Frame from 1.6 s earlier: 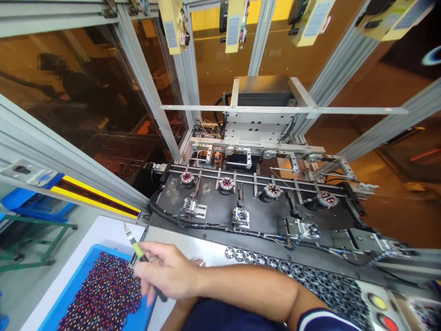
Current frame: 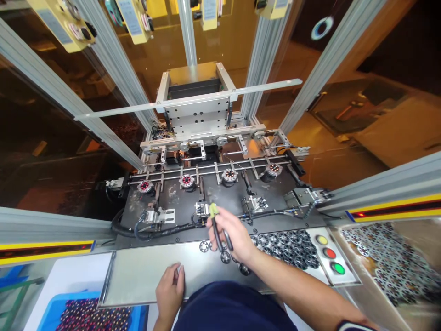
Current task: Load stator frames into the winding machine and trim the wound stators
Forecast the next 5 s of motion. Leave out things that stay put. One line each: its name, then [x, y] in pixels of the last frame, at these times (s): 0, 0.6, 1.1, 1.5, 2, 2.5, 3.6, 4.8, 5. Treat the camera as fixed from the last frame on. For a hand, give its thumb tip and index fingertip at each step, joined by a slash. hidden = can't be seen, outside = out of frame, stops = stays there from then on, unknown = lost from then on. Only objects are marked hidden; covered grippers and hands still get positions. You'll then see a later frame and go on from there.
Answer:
green-handled wire cutters: [216, 223] [228, 204] [228, 202] [228, 201] [231, 201] [230, 198] [281, 194] [177, 280] [176, 281]
left hand: [182, 270]/[180, 267] [184, 270]/[181, 266] [184, 270]/[181, 266] [183, 270]/[181, 267] [183, 270]/[181, 266] [184, 269]/[182, 266] [183, 269]/[179, 265] [175, 278]/[186, 287] [179, 282]/[183, 284]
right hand: [214, 219]/[210, 222] [227, 198]/[224, 198] [226, 197]/[222, 197] [227, 196]/[224, 196] [230, 195]/[229, 196] [230, 193]/[228, 198] [287, 188]/[279, 190] [171, 298]/[169, 284] [177, 296]/[175, 281]

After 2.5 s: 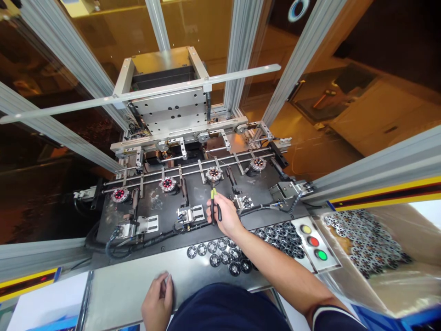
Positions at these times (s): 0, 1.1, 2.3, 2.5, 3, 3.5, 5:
green-handled wire cutters: [214, 200] [265, 189] [162, 296] [163, 294] [174, 274] stops
red wound stator: [119, 195] [119, 195] [119, 195] [119, 195] [119, 195] [120, 198] [105, 199]
red wound stator: [167, 184] [167, 184] [167, 184] [167, 184] [167, 184] [166, 185] [203, 257]
left hand: [171, 281]/[169, 276] [170, 280]/[166, 275] [160, 293]/[174, 299] [165, 297]/[171, 296] [114, 301]/[122, 290] [121, 200]/[120, 190] [113, 196]/[112, 193]
right hand: [213, 195]/[211, 199] [271, 184]/[264, 186] [154, 321]/[152, 304] [164, 313]/[161, 295] [182, 228]/[176, 221] [165, 194]/[159, 187] [198, 281]/[190, 282]

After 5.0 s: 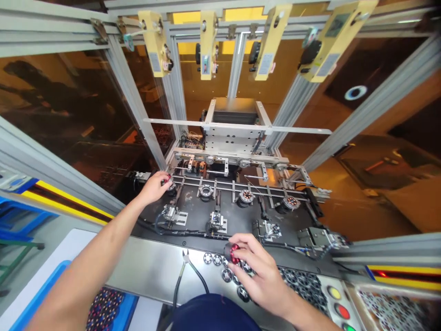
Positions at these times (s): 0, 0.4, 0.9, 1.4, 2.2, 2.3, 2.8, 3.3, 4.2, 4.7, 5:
red wound stator: [166, 182] [180, 247] [187, 262] [168, 258] [149, 258] stops
red wound stator: [234, 253] [231, 252] [231, 266] [206, 265] [157, 258] stops
copper wound stator: [245, 196] [245, 196] [245, 196] [245, 196] [245, 196] [245, 196] [246, 194] [246, 195] [239, 225] [226, 244] [207, 246]
copper wound stator: [290, 201] [290, 201] [290, 201] [290, 201] [290, 201] [290, 201] [293, 201] [289, 202] [296, 197] [300, 202] [277, 259]
left hand: [173, 182]/[172, 179] [182, 258]/[172, 248] [187, 271]/[182, 253] [170, 266]/[162, 250] [174, 224]/[172, 210] [207, 205]/[209, 191] [251, 199]/[253, 192] [249, 200]/[251, 194] [235, 233]/[231, 236] [224, 255]/[211, 253] [198, 246]/[208, 238]
right hand: [233, 264]/[229, 260] [233, 263]/[238, 251] [234, 279]/[235, 263] [203, 277]/[200, 264] [252, 226]/[246, 222] [277, 207]/[274, 202] [291, 202]/[290, 196] [289, 204]/[287, 197] [288, 199]/[287, 195] [297, 212]/[291, 208] [293, 260]/[275, 259]

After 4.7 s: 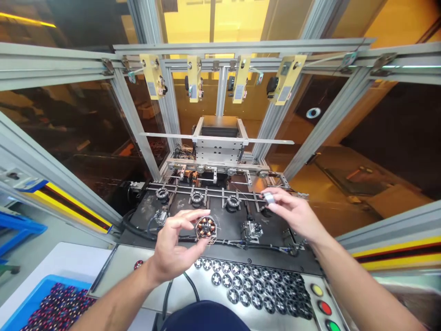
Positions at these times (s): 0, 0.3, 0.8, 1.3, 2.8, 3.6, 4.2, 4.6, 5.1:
copper wound stator: [205, 229] [190, 231] [166, 249] [135, 286] [136, 279] stops
copper wound stator: [269, 198] [242, 235] [217, 245] [148, 284] [147, 280] stops
bare black and grey stator frame: [216, 279] [216, 279] [216, 279] hidden [171, 285] [170, 302] [160, 230] [162, 190] [162, 193]
left hand: [204, 239]/[191, 231] [181, 227]/[192, 226] [155, 250]/[163, 243] [134, 283]/[133, 280] [158, 286]/[169, 269] [161, 315]/[165, 292] [131, 275]/[129, 262] [139, 273]/[131, 263] [141, 272]/[132, 263]
right hand: [267, 206]/[264, 204] [254, 235]/[242, 236] [223, 247]/[205, 252] [142, 295]/[140, 289] [165, 300]/[158, 283] [173, 299]/[162, 300] [157, 229]/[162, 239] [155, 195]/[154, 191] [158, 196]/[159, 192]

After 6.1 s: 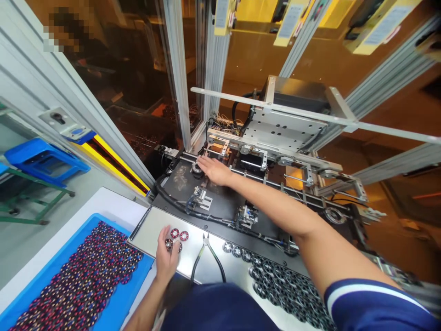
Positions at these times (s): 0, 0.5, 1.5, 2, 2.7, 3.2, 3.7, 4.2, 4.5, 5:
bare black and grey stator frame: hidden [265, 291] [211, 298] [212, 288] [228, 306] [238, 176] [235, 179] stops
left hand: [176, 240]/[165, 227] [190, 264]/[179, 243] [203, 308]/[205, 267] [203, 287]/[216, 279] [227, 322]/[226, 288] [203, 264]/[197, 252] [203, 260]/[197, 252] [203, 259]/[201, 253] [223, 260]/[228, 247] [229, 254]/[229, 254]
right hand: [204, 170]/[195, 165] [268, 304]/[261, 296] [215, 325]/[217, 318] [220, 305]/[218, 297] outside [237, 181]/[236, 182] [235, 182]/[231, 177] [234, 184]/[231, 179] [238, 186]/[234, 179] [252, 192]/[234, 184]

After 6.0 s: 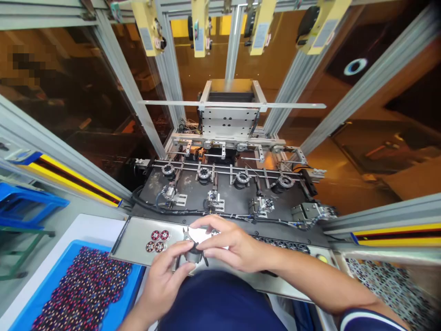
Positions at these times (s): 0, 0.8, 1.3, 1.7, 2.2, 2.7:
bare black and grey stator frame: [194, 253] [251, 171] [245, 175] [245, 177] [244, 176] [253, 178]
bare black and grey stator frame: [234, 250] [234, 250] [234, 250] [234, 250] [224, 253] [215, 243]
left hand: [190, 262]/[191, 246] [199, 247]/[199, 231] [218, 261]/[225, 251] [219, 263]/[231, 255] [226, 260]/[224, 259] [208, 249]/[211, 238]
right hand: [205, 258]/[196, 254] [240, 175]/[237, 169] [246, 178]/[246, 180] [242, 180]/[239, 176] [259, 183]/[242, 180] [236, 235]/[224, 207]

